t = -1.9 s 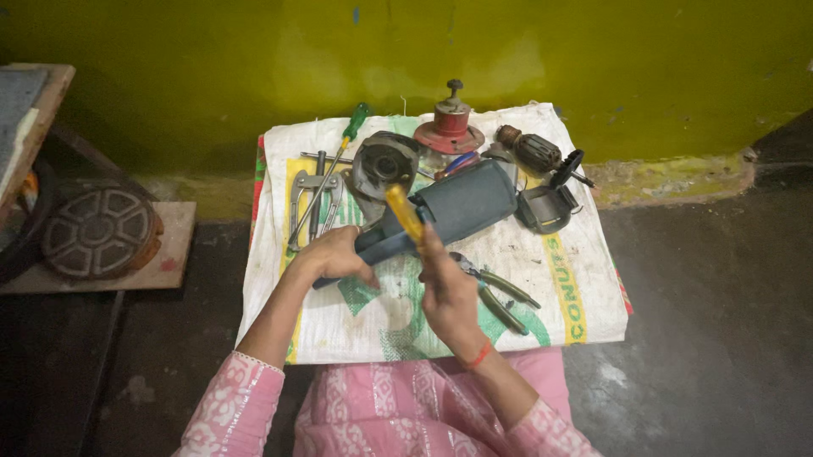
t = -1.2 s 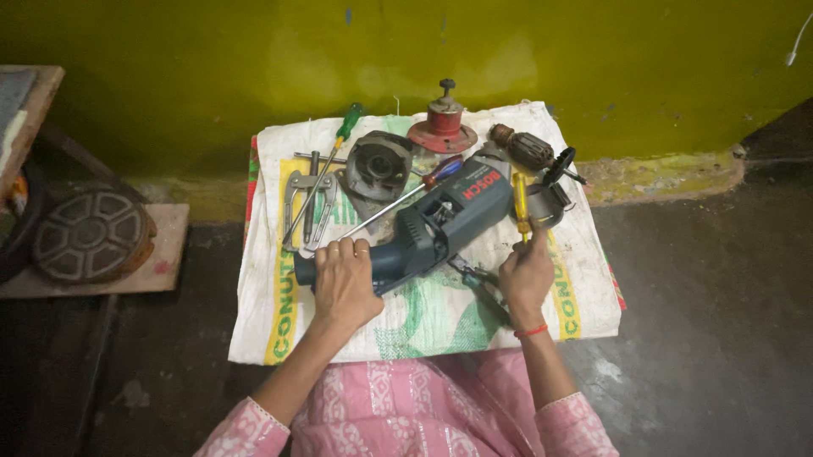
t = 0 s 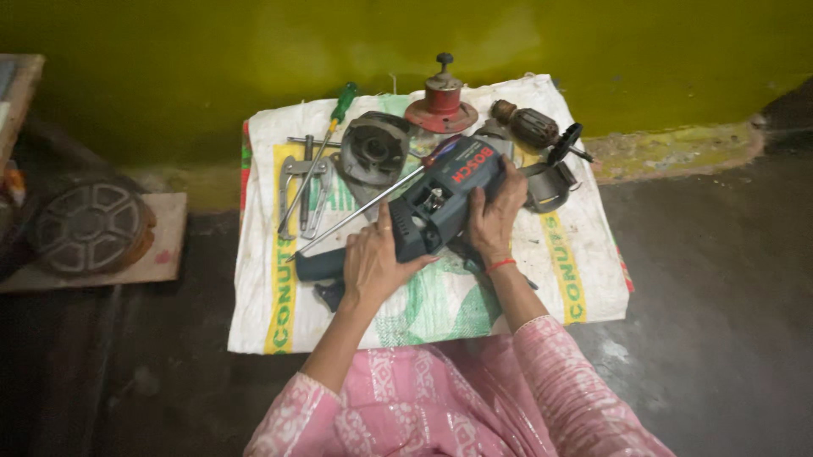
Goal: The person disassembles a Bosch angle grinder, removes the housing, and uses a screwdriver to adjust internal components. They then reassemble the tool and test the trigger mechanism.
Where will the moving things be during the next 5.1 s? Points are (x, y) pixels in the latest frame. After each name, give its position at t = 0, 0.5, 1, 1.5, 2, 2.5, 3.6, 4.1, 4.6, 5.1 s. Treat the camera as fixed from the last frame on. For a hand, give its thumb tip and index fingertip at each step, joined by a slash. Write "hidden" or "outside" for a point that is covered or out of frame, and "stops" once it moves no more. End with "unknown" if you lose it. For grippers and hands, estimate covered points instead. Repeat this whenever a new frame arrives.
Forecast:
green-handled cutting pliers: (473, 260) (473, 260) (473, 260) (473, 260) (473, 260) (473, 260) (473, 260) (473, 260) (473, 260) (461, 289)
left hand: (434, 262)/(376, 202) (411, 259)/(371, 193) (417, 261)/(380, 188) (421, 262)/(388, 190) (418, 265)/(393, 192) (418, 265)/(393, 191) (412, 265)/(389, 192) (411, 267)/(394, 190) (408, 272)/(372, 192) (410, 273)/(369, 197)
right hand: (474, 186)/(506, 158) (411, 246)/(409, 207) (415, 236)/(408, 220) (416, 239)/(409, 223) (420, 239)/(415, 228) (420, 240)/(418, 232) (415, 239)/(415, 232) (416, 240)/(414, 230) (457, 245)/(463, 223) (474, 300)/(478, 264)

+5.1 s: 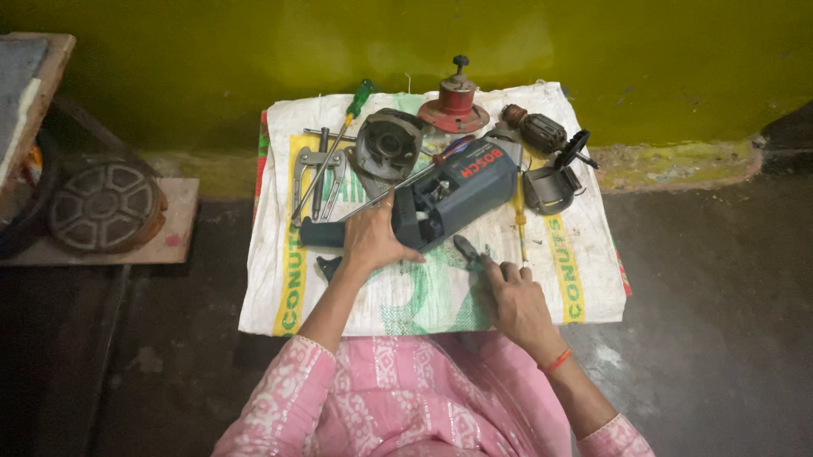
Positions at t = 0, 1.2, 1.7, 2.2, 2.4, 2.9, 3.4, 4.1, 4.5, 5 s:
blue Bosch angle grinder body: (427, 208) (424, 204) (427, 219) (433, 232) (431, 233) (445, 238) (430, 205) stops
green-handled cutting pliers: (480, 268) (440, 243) (496, 231) (504, 220) (505, 221) (503, 222) (502, 225) (452, 251) (443, 249) (442, 275)
left hand: (420, 264)/(384, 188) (418, 260)/(384, 192) (413, 285)/(392, 235) (409, 263)/(411, 257) (405, 248)/(410, 257) (455, 206)/(428, 182) (460, 206)/(412, 139) (460, 193)/(419, 129) (462, 190)/(416, 133) (468, 198)/(416, 129)
right hand: (482, 293)/(487, 258) (453, 256)/(452, 229) (495, 236)/(512, 207) (491, 237)/(515, 211) (489, 240)/(511, 213) (489, 241)/(515, 216) (487, 242)/(518, 219) (459, 281)/(462, 240) (458, 283)/(457, 240) (463, 309)/(442, 266)

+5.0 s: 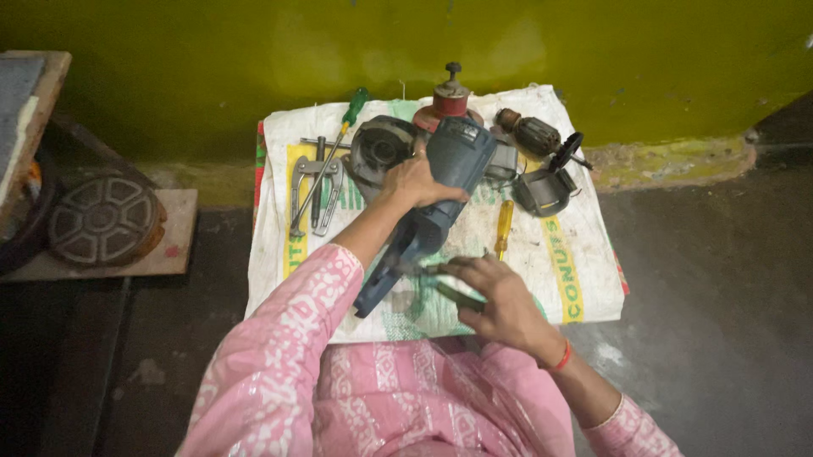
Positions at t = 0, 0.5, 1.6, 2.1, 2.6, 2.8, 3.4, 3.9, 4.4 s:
green-handled cutting pliers: (442, 279) (444, 283) (428, 279) (422, 279) (419, 285) (415, 289) (468, 279) (485, 273) (485, 273)
left hand: (464, 202)/(411, 135) (472, 205)/(422, 117) (463, 205)/(418, 131) stops
right hand: (463, 312)/(441, 270) (472, 307)/(446, 274) (453, 305)/(433, 264) (451, 313)/(423, 281) (455, 314)/(424, 280) (445, 317)/(416, 285) (501, 296)/(468, 268) (366, 332)/(360, 299) (364, 316)/(359, 300)

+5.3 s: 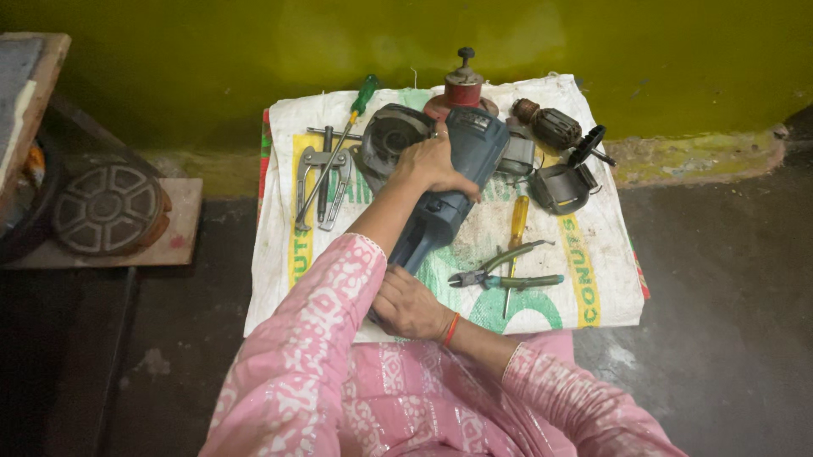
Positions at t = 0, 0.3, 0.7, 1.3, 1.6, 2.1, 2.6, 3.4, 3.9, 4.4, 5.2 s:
left hand: (472, 199)/(428, 114) (472, 199)/(429, 124) (468, 197)/(425, 125) (467, 197)/(425, 126) (472, 202)/(427, 131) (458, 204)/(443, 155) (454, 197)/(453, 189) (392, 279)/(343, 237) (382, 280)/(345, 240) (404, 282)/(367, 209) (423, 246)/(387, 208)
right hand: (373, 311)/(368, 295) (368, 313)/(364, 296) (369, 320)/(360, 302) (378, 318)/(362, 302) (377, 316)/(365, 300) (372, 321)/(367, 287) (511, 184)/(548, 165) (510, 174)/(522, 190) (509, 174)/(524, 196) (509, 173)/(522, 189) (502, 180)/(512, 194)

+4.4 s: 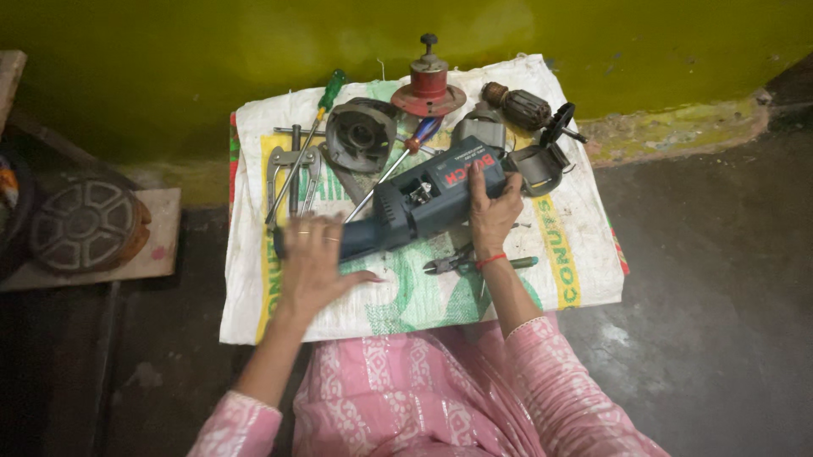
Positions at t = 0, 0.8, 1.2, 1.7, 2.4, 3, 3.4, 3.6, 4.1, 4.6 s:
left hand: (381, 281)/(337, 211) (398, 243)/(360, 208) (403, 240)/(360, 209) (391, 242)/(355, 206) (404, 253)/(361, 202) (407, 242)/(357, 192) (408, 243)/(362, 193) (410, 239)/(360, 189) (398, 199)/(369, 198) (381, 185)/(371, 196)
right hand: (478, 164)/(495, 179) (472, 171)/(484, 185) (473, 170)/(485, 187) (473, 168)/(483, 186) (477, 171)/(488, 184) (479, 176)/(505, 151) (426, 166)/(430, 148) (423, 164)/(435, 160) (428, 156)/(439, 160) (431, 156)/(441, 160)

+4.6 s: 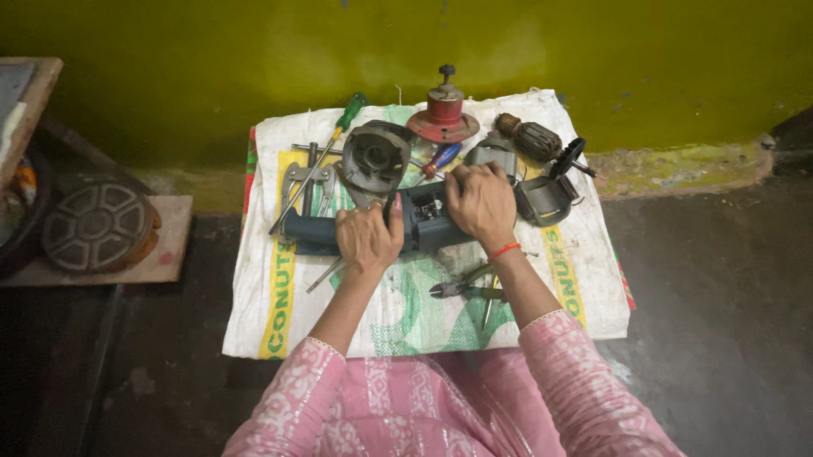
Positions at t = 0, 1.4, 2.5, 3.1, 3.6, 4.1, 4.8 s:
blue Bosch angle grinder body: (406, 220) (405, 218) (407, 219) (406, 218) (408, 218) (407, 219) (424, 227)
left hand: (396, 201)/(385, 211) (428, 228)/(388, 183) (411, 257)/(394, 184) (405, 255)/(401, 187) (405, 252)/(401, 185) (403, 252)/(397, 185) (399, 266)/(388, 211)

